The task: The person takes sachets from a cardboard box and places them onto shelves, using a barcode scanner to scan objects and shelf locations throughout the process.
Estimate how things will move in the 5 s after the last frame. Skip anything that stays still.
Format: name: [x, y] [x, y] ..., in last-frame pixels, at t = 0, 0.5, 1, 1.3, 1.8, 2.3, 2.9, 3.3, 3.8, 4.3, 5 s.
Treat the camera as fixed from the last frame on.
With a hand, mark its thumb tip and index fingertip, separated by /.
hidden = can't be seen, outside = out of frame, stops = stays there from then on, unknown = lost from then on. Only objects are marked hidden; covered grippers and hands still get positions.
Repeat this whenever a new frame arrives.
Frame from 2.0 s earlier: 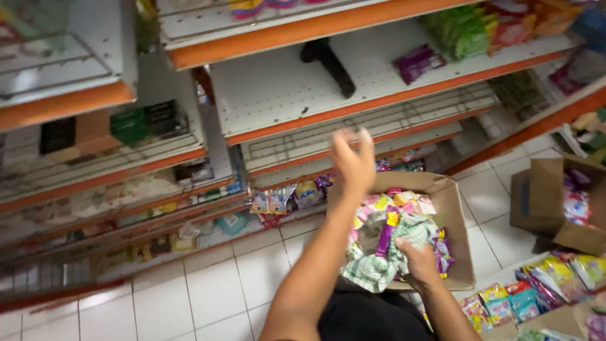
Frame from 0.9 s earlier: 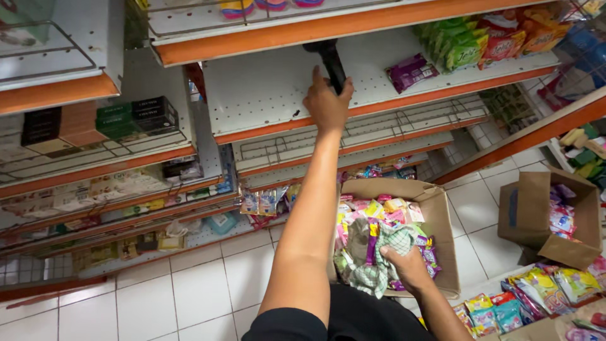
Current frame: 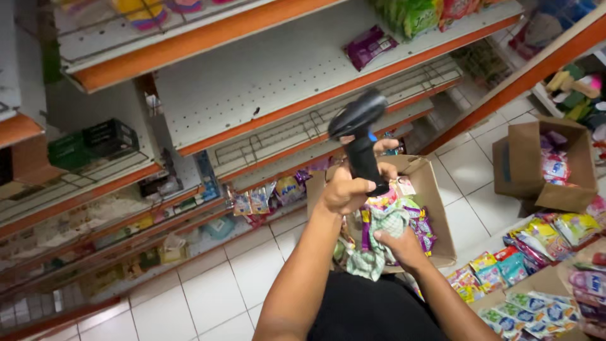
black barcode scanner: [360, 137] [312, 152] [311, 152] [292, 109] [242, 54] [275, 51] [259, 59] [258, 55] [256, 65] stops
green and white checked cloth: [379, 242] [372, 248] [369, 248] [374, 247] [388, 247] [388, 246] [387, 247] [385, 245] [384, 245] [367, 229] [367, 232]
purple Jelito sachet: [365, 230] [357, 234] [354, 235] [358, 232] [371, 234] [368, 234] [369, 235] [369, 235] [367, 234] [344, 218] [322, 218]
left hand: [371, 188]/[385, 145] [334, 179]/[323, 164] [332, 178]/[321, 166] [315, 133]/[300, 128] [254, 60]/[246, 64] [281, 80]/[263, 53] [261, 63]/[254, 70] [263, 65]/[253, 68] [270, 88]/[257, 83] [350, 205]/[353, 207] [303, 201]/[323, 205]
right hand: [377, 236]/[376, 225] [370, 243]/[368, 233] [365, 241]/[363, 229] [369, 240]/[366, 227] [382, 241]/[382, 233] [380, 241]/[380, 236] [380, 241]/[379, 232] [380, 241]/[379, 233] [379, 241]/[377, 230] [365, 214]/[361, 207] [380, 218]/[390, 206]

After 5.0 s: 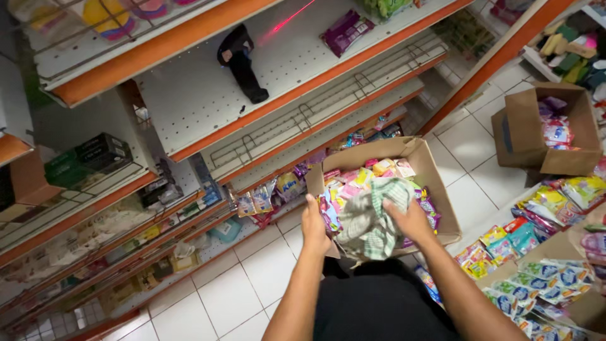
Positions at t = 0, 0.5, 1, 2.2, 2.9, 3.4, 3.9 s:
green and white checked cloth: [375, 220] [379, 202] stops
purple Jelito sachet: [329, 212] [369, 210] [406, 194] [401, 174] [407, 163] [413, 144] [396, 75]
purple Jelito sachet: [347, 33] [347, 33] [347, 33] [356, 38] [358, 34] [362, 31] [359, 29]
left hand: [309, 197]/[330, 199] [356, 199]/[357, 197] [353, 148]/[346, 146] [344, 43]/[333, 47] [350, 47]/[343, 31] [354, 51]/[346, 23] [352, 45]/[341, 19]
right hand: [387, 205]/[396, 192] [369, 218]/[369, 211] [408, 201]/[401, 189] [400, 181]/[397, 173] [405, 174]/[401, 162] [413, 159]/[410, 143] [392, 90]/[410, 70]

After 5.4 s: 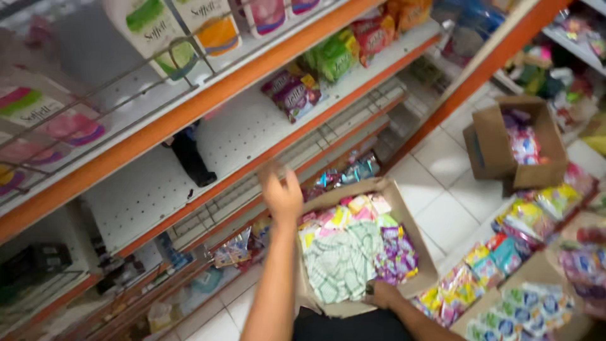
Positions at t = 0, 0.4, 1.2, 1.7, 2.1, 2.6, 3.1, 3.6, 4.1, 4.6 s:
green and white checked cloth: [341, 261] [350, 270] [519, 289] [539, 288] [497, 302] [425, 306] [405, 310] [377, 284] [351, 274] [366, 270]
purple Jelito sachet: hidden hidden hidden [393, 290] [388, 293] [385, 296] [381, 299] [358, 290] [330, 279] [347, 269]
left hand: [288, 171]/[282, 166] [349, 321]/[342, 311] [385, 294]/[373, 292] [385, 296]/[375, 293] [375, 287]/[373, 290] [370, 302]/[377, 303] [374, 302]/[374, 306] [349, 282]/[360, 270] [333, 269]/[337, 258] [341, 257]/[339, 241]
right hand: [358, 296]/[360, 277] [361, 281]/[358, 269] outside/[590, 281] outside/[605, 295] [549, 312]/[535, 294] [368, 302]/[369, 279] [391, 279]/[389, 261] [376, 299]/[368, 278] [345, 284]/[352, 257] [363, 258]/[360, 256]

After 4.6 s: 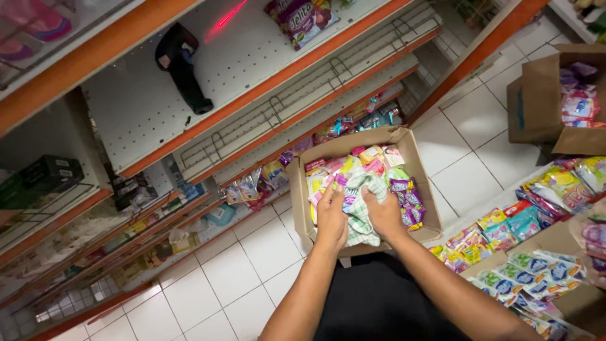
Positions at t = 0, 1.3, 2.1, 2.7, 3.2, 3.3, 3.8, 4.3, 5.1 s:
green and white checked cloth: [365, 204] [354, 183] [354, 183] [354, 183] [345, 182] [347, 184] [409, 201] [498, 246] [420, 211]
purple Jelito sachet: [345, 193] [321, 17] outside [302, 4] stops
left hand: [342, 189]/[342, 176] [321, 40]/[305, 26] [320, 28]/[297, 17] [289, 58]/[279, 48] [306, 259]/[305, 256] [297, 245]/[297, 244] [361, 214]/[356, 213] [382, 220]/[373, 223] [400, 219]/[396, 208]
right hand: [364, 192]/[361, 190] [342, 35]/[348, 29] [347, 18]/[349, 12] [370, 224]/[370, 215] [352, 204]/[363, 193] [352, 201]/[361, 191] [445, 210]/[444, 204] [556, 275]/[545, 268] [421, 222]/[421, 217]

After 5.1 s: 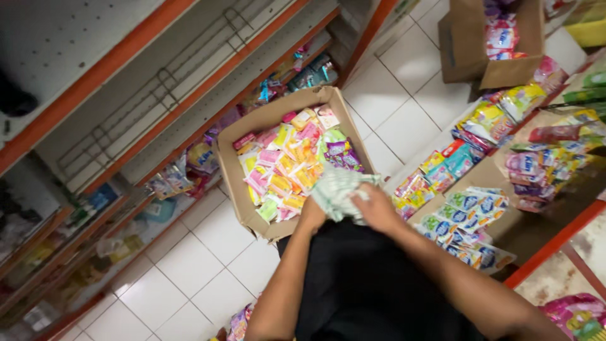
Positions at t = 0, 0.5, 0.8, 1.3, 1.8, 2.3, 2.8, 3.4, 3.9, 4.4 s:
green and white checked cloth: [341, 193] [307, 187] [317, 193] [328, 178] [253, 253] [301, 210] [291, 189] [291, 189] [291, 189] [325, 161]
purple Jelito sachet: [323, 208] [316, 215] [315, 209] [316, 196] [300, 207] [281, 219] [239, 180] outside outside outside
left hand: [332, 196]/[330, 184] [321, 223]/[322, 219] [319, 217]/[320, 205] [304, 206]/[305, 210] [267, 203]/[287, 196] [269, 222]/[279, 211] [231, 196]/[224, 178] outside outside outside
right hand: [351, 197]/[352, 190] [312, 184]/[316, 169] [322, 185]/[317, 172] [332, 180]/[336, 170] [272, 241]/[271, 201] [298, 176]/[308, 158] [254, 197]/[249, 188] outside outside [306, 162]/[313, 145]

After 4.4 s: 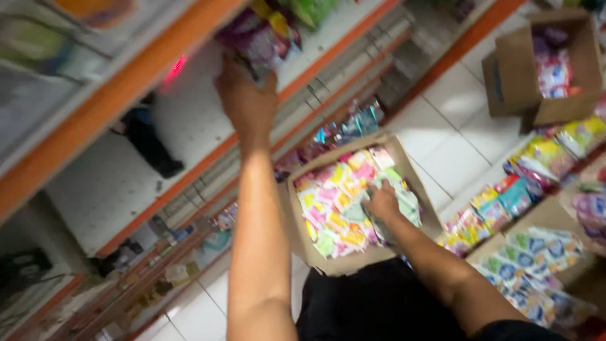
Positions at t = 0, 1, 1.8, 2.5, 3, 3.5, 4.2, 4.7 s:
green and white checked cloth: [386, 205] [494, 304] [428, 214] [393, 274] [378, 276] [392, 255] [362, 246] [359, 243]
purple Jelito sachet: [260, 40] [247, 46] [247, 46] [247, 46] [247, 46] [247, 46] [247, 46] hidden
purple Jelito sachet: hidden [396, 236] [381, 245] [363, 256] [349, 263] [317, 238] [261, 56] [281, 45]
left hand: [274, 76]/[229, 50] [400, 224]/[387, 220] [395, 233]/[395, 223] [347, 255]/[359, 257] [344, 265]/[349, 263] [300, 248]/[308, 242] [251, 68]/[253, 78] [264, 58]/[265, 60]
right hand: [363, 203]/[369, 186] [521, 301]/[522, 308] [392, 240]/[393, 217] [392, 222]/[378, 223] [371, 253]/[369, 245] [401, 208]/[399, 205] [373, 231]/[372, 230] [306, 106]/[309, 85]

